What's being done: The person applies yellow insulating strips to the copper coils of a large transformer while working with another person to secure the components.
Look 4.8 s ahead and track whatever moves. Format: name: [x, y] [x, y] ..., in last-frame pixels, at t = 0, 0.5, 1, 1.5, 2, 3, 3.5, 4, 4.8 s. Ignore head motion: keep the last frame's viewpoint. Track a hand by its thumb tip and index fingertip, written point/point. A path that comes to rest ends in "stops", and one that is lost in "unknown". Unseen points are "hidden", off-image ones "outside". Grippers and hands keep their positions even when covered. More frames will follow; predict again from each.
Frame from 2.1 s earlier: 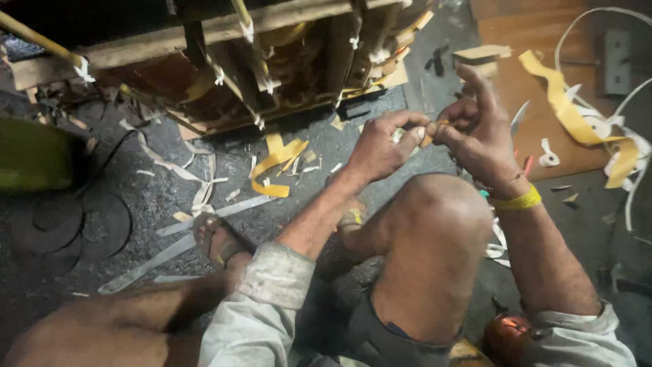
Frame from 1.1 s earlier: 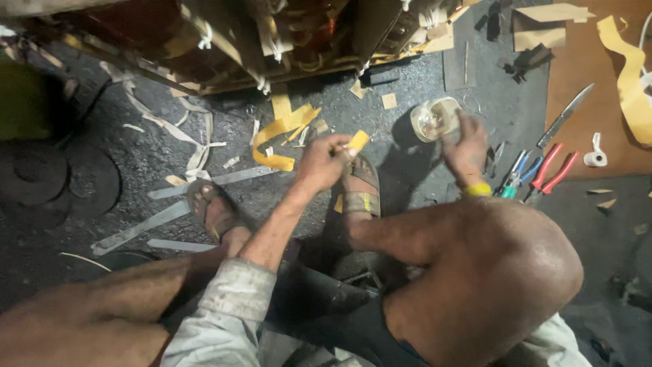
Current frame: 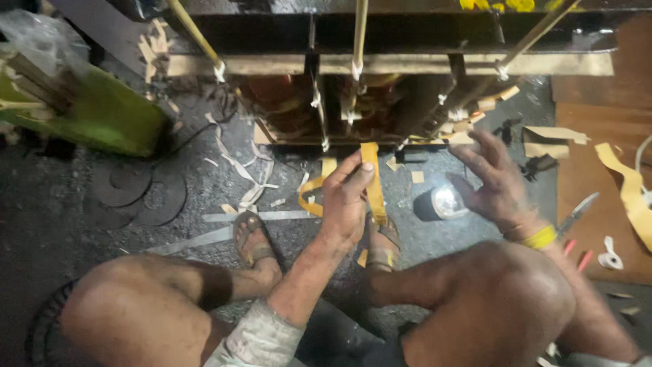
yellow insulating paper strip: [374, 183] [385, 231] [386, 180] [376, 149] [368, 122] [355, 113] [376, 117] [377, 117] [333, 138]
left hand: [370, 169]/[375, 155] [387, 203]/[400, 182] [380, 174]/[366, 154] [353, 126]/[340, 112] [355, 120]/[352, 111] [352, 119]/[350, 110] [359, 111]/[354, 103] [362, 112]/[360, 106] [356, 106]/[355, 109]
right hand: [452, 182]/[456, 154] [417, 185]/[388, 171] [390, 170]/[384, 165] [375, 119]/[375, 113] [369, 126]/[373, 110] [362, 116]/[367, 110] [380, 126]/[390, 121] [382, 126]/[393, 122] [320, 168]/[321, 154]

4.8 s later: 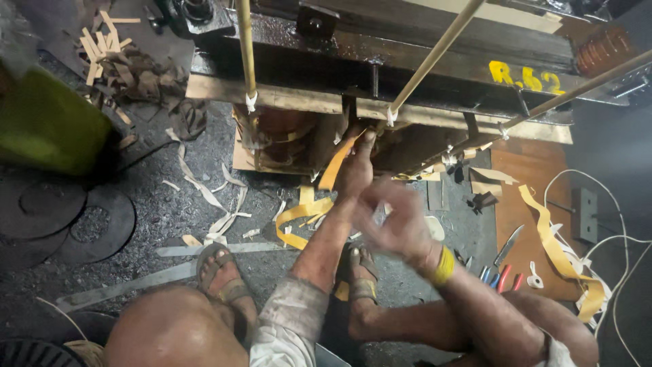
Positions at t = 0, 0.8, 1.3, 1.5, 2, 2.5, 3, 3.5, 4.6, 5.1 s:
yellow insulating paper strip: [337, 161] [346, 154] hidden hidden hidden [388, 152] [350, 150] [346, 143] [399, 137] [401, 146]
left hand: [369, 133]/[361, 134] [366, 146]/[364, 136] [398, 140]/[391, 138] [391, 132]/[386, 134] [392, 144]/[389, 136] [399, 146]/[380, 129] [376, 135]/[378, 137] [366, 130]/[360, 129] [387, 135]/[393, 129] [386, 138]/[388, 135]
right hand: [355, 201]/[357, 186] [386, 132]/[404, 123] [396, 166]/[421, 133] [409, 156]/[419, 126] [396, 143]/[392, 123] [392, 179]/[397, 135] [369, 181]/[378, 152] [378, 134]/[413, 122] [401, 149]/[409, 127] [415, 162]/[430, 125]

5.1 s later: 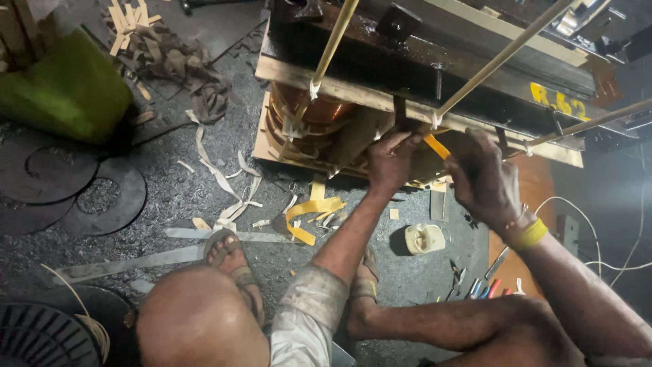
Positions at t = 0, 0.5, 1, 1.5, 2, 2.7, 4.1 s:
yellow insulating paper strip: [437, 147] [391, 148] hidden hidden hidden [428, 144] hidden
left hand: [418, 138]/[419, 135] [399, 148]/[415, 166] [407, 133]/[410, 132] [410, 151]/[422, 135] [426, 150]/[425, 131] [420, 153]/[420, 138] [422, 144]/[409, 116]
right hand: [453, 164]/[478, 129] [378, 170]/[403, 132] [424, 133]/[467, 116] [423, 130]/[477, 110] [428, 153]/[463, 123] [425, 153]/[456, 126] [419, 123]/[480, 97]

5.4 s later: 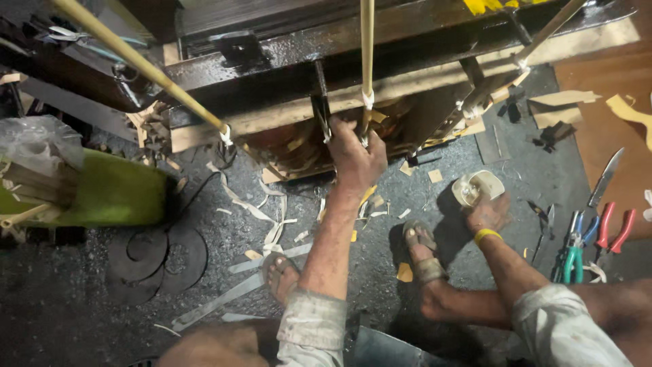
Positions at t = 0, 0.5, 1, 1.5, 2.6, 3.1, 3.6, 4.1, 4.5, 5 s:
long yellow insulating paper strip: [367, 194] [367, 194] [367, 194] [367, 194] [367, 194] [367, 194] [354, 206] [450, 291] [463, 264] [425, 259]
left hand: [368, 133]/[341, 114] [374, 141]/[355, 119] [367, 140]/[357, 122] [380, 136]/[376, 119] [356, 131]/[357, 133] [365, 147]/[363, 150] [356, 236]/[356, 220] [428, 335]/[425, 319] [422, 343]/[418, 331] [394, 310]/[392, 305]
right hand: [469, 201]/[484, 185] [368, 174]/[380, 134] [371, 166]/[391, 121] [370, 132]/[373, 128] [407, 300]/[398, 276] [374, 242]/[371, 233] [360, 240]/[355, 230] [486, 351]/[450, 309] [597, 326]/[608, 277] [619, 351]/[633, 313]

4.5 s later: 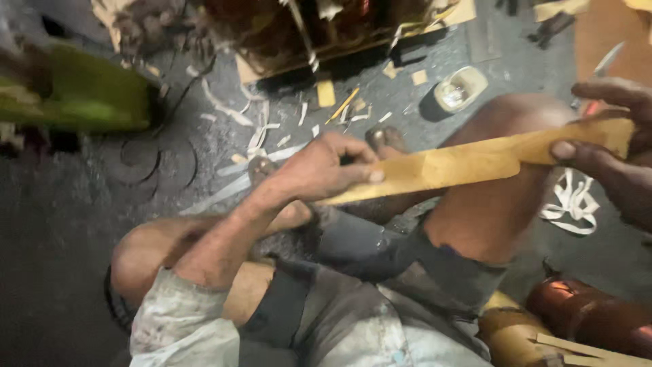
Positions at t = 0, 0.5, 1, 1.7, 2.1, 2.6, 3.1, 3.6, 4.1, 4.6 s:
long yellow insulating paper strip: [458, 166] [497, 163] [418, 165] [609, 196] [584, 166] [552, 206] [511, 211] [428, 191] [337, 115] [294, 79]
small yellow paper scrap: hidden hidden [578, 161] [521, 288] stops
left hand: [377, 180]/[377, 175] [350, 150]/[351, 151] [323, 147]/[327, 138] [408, 173]/[411, 171] [405, 158]/[413, 146] [369, 184]/[392, 181] [404, 183]/[378, 187] [389, 188]/[362, 153] [386, 110]/[383, 89] [335, 128]/[340, 126]
right hand: [559, 156]/[581, 106] [575, 174]/[598, 136] outside [546, 202]/[547, 149] [563, 182]/[595, 134] [557, 223]/[574, 208] [540, 200]/[649, 155] [515, 158]/[547, 110] [538, 101]/[563, 58] [345, 97]/[352, 63]

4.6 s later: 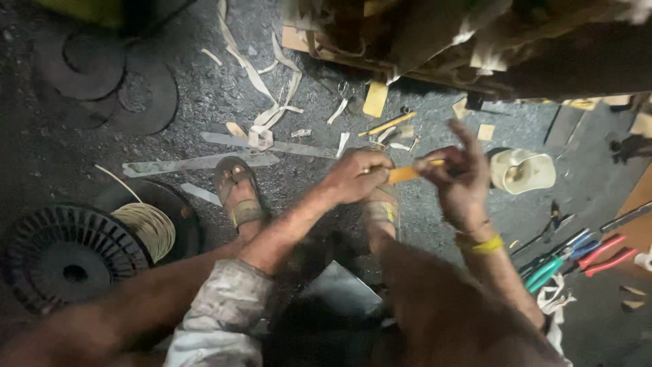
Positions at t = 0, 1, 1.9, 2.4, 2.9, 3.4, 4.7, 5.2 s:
long yellow insulating paper strip: [405, 173] [368, 166] [369, 139] [358, 140] [375, 121] [382, 124] hidden [380, 102]
left hand: [383, 175]/[388, 173] [376, 155]/[374, 154] [363, 141]/[381, 124] [355, 142]/[369, 127] [378, 95]/[384, 89] [385, 92]/[387, 70] [380, 81]/[381, 72] [385, 84]/[387, 88]
right hand: [423, 165]/[452, 125] [483, 193]/[508, 182] [383, 143]/[382, 117] [374, 131]/[367, 105] [379, 110]/[379, 86] [387, 83]/[387, 80] [376, 77]/[372, 62] [382, 88]/[364, 65]

